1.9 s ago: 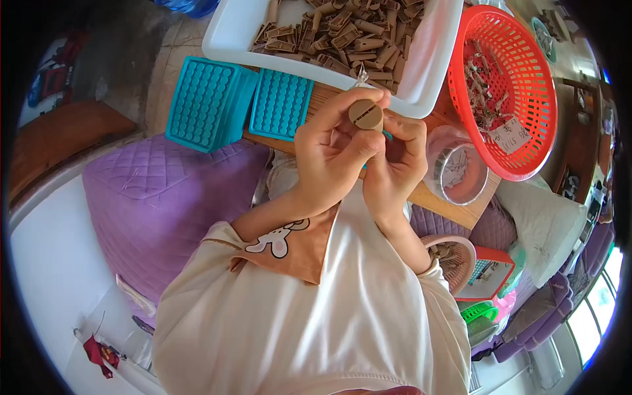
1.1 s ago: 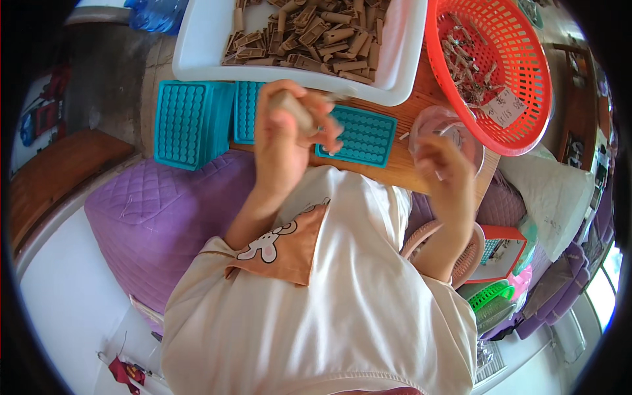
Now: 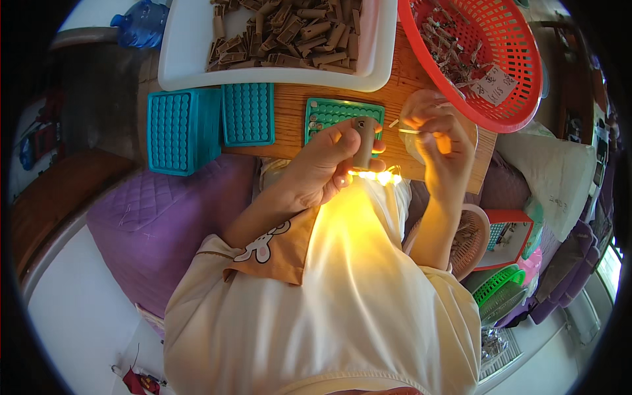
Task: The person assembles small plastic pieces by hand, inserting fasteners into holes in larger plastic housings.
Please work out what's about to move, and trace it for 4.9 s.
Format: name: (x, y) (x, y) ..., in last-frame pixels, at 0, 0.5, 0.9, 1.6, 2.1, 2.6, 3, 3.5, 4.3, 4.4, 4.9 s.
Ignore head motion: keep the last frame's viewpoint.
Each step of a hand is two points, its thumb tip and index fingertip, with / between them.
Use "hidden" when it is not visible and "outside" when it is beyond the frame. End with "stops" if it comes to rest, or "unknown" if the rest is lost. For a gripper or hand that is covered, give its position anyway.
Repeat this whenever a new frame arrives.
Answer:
brown cork-shaped LED light: (362, 142) (360, 147) (368, 147) (375, 140) (436, 194) hidden hidden hidden hidden hidden hidden
small white plastic tab: (409, 131) (383, 136) (388, 135) hidden hidden hidden hidden hidden hidden hidden hidden
brown plastic housing half: hidden hidden hidden hidden hidden hidden hidden (244, 180) (194, 183) (192, 195) (177, 204)
LED wire string with circuit board: hidden hidden hidden hidden hidden hidden hidden hidden (216, 187) (211, 195) (208, 198)
left hand: (349, 125)/(373, 128) (350, 130)/(373, 130) (355, 126)/(379, 134) (367, 118)/(386, 133) (418, 174)/(430, 149) (295, 40)/(280, 29) (284, 12)/outside (225, 162)/(223, 165) (192, 182)/(200, 164) (190, 194)/(198, 176) (213, 209)/(206, 186)
right hand: (418, 131)/(420, 128) (392, 137)/(395, 132) (398, 134)/(399, 130) (390, 133)/(393, 129) (447, 204)/(447, 182) (493, 147)/(492, 130) (435, 9)/outside outside (235, 183)/(218, 178) (234, 191)/(213, 186) (234, 198)/(219, 197)

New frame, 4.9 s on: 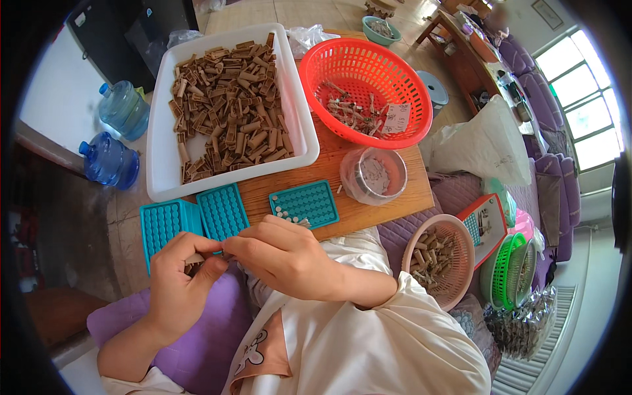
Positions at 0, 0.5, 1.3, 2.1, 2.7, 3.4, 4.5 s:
brown plastic housing half: (196, 267) (187, 263) (195, 228) (187, 222) (186, 218) (210, 239) (212, 252)
LED wire string with circuit board: (223, 254) (240, 247) (232, 226) (195, 222) (188, 221) (190, 219) (180, 226)
left hand: (229, 261)/(217, 251) (228, 262)/(211, 245) (201, 239)/(198, 199) (183, 224)/(189, 195) (167, 209)/(177, 189) (211, 250)/(211, 227) (216, 261)/(215, 236)
right hand: (243, 253)/(233, 246) (248, 249)/(241, 237) (234, 238)/(240, 222) (216, 235)/(217, 223) (213, 238)/(202, 201) (209, 244)/(200, 226) (208, 251)/(202, 228)

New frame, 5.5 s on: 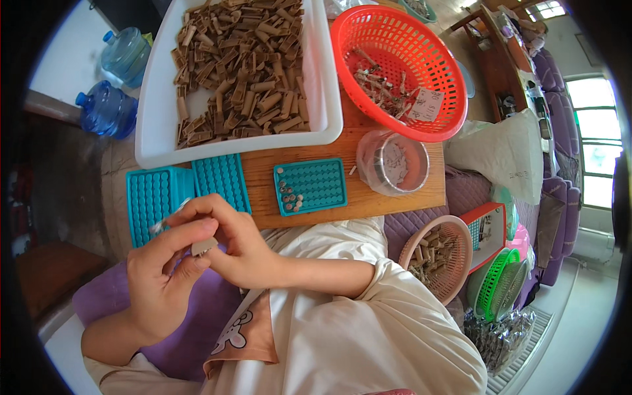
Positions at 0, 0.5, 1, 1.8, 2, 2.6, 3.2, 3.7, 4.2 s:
brown plastic housing half: (203, 247) (208, 246) (210, 241) (217, 236) (223, 244) (212, 246) (217, 240) (219, 235) (223, 242)
LED wire string with circuit board: (169, 218) (209, 240) (208, 236) (216, 242) (221, 250) (208, 242) (213, 241) stops
silver button battery: hidden hidden hidden hidden hidden hidden (246, 238) (224, 239) (225, 244)
left hand: (206, 256)/(206, 223) (201, 238)/(208, 205) (206, 242)/(215, 205) (225, 263)/(222, 218) (228, 271)/(225, 226) (213, 251)/(229, 225) (220, 255)/(226, 220) (225, 255)/(224, 221) (223, 255)/(232, 233)
right hand: (200, 244)/(188, 215) (302, 183)/(299, 174) (289, 171)/(283, 164) (226, 241)/(226, 239) (230, 248)/(236, 248) (292, 180)/(291, 169) (245, 244)/(255, 238) (233, 239)/(233, 239) (301, 187)/(298, 180)

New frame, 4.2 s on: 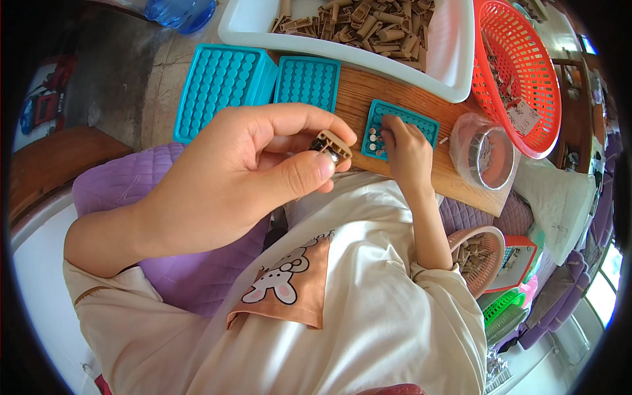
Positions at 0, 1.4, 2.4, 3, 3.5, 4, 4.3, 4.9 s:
brown plastic housing half: (331, 151) (330, 151) (320, 173) (334, 213) (320, 135) (311, 79) (311, 68) (310, 69)
LED wire string with circuit board: (323, 147) (326, 157) (317, 174) (329, 214) (317, 124) (310, 76) (314, 83) (319, 94)
silver button battery: (333, 156) (334, 157) hidden hidden (328, 127) hidden hidden hidden
silver button battery: hidden (347, 172) (326, 175) (342, 214) (331, 119) hidden hidden hidden
brown plastic housing half: hidden hidden hidden hidden (429, 1) (366, 97) (351, 90) (350, 84)
left hand: (330, 168)/(342, 146) (328, 185)/(341, 128) (307, 190)/(320, 156) (331, 229)/(353, 201) (310, 120)/(339, 98) (298, 85)/(325, 42) (307, 93)/(327, 46) (306, 101)/(321, 45)
right hand: (390, 133)/(390, 124) (343, 178)/(377, 179) (335, 185)/(338, 151) (393, 17)/(393, 9) (442, 12)/outside (351, 134)/(353, 86) (330, 133)/(344, 89) (312, 126)/(335, 88)

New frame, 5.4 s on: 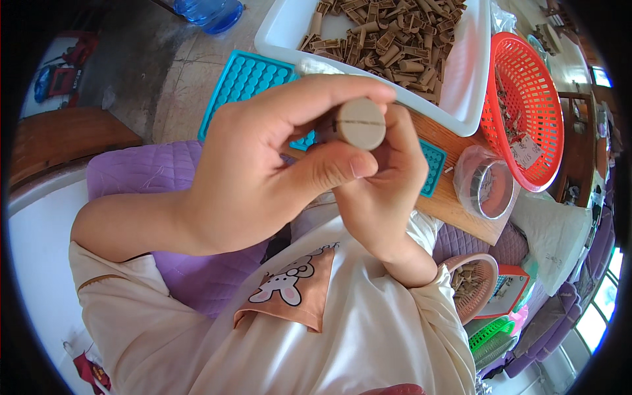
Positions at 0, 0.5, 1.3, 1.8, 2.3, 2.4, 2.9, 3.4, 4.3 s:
brown plastic housing half: (359, 132) (358, 143) (315, 153) (345, 167) (343, 146) (343, 152) (343, 151) (322, 167) (314, 173)
LED wire string with circuit board: (316, 69) (275, 91) (338, 214) (336, 213) (334, 211) (335, 221) (334, 210) (313, 220) (311, 227)
brown plastic housing half: (361, 113) (369, 137) (323, 156) (353, 168) (350, 147) (351, 153) (351, 152) (329, 169) (321, 175)
small white plastic tab: hidden hidden hidden (500, 182) (380, 138) (372, 135) (367, 135) (332, 146) hidden
left hand: (362, 150)/(368, 91) (386, 186)/(370, 121) (317, 86)/(339, 140) (348, 163)/(356, 134) (341, 118)/(358, 133) (345, 118)/(360, 135) (350, 125)/(356, 135) (326, 146)/(329, 156) (315, 149)/(325, 156)
right hand: (319, 145)/(345, 122) (291, 177)/(299, 149) (483, 180)/(484, 177) (502, 181)/(501, 178) (393, 141)/(399, 136) (385, 138)/(392, 134) (375, 139)/(385, 136) (346, 146)/(349, 145) (337, 151)/(337, 152)

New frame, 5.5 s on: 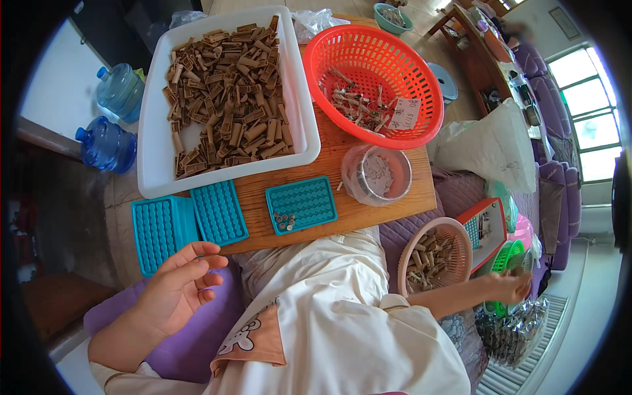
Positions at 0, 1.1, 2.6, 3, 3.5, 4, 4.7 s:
brown plastic housing half: hidden hidden (205, 264) (212, 270) (220, 276) (176, 243) (167, 234)
LED wire string with circuit board: hidden hidden hidden hidden (393, 43) (215, 239) (179, 238)
left hand: (205, 262)/(212, 251) (226, 276)/(235, 264) (189, 244)/(210, 239) (198, 250)/(219, 245) (210, 263)/(226, 251) (187, 265)/(174, 216) (179, 261)/(170, 210)
right hand: (529, 274)/(528, 281) (262, 79)/(264, 77) (365, 77)/(364, 68) (365, 78)/(365, 71) (398, 46)/(393, 39) (222, 242)/(222, 228) (198, 252)/(194, 245)

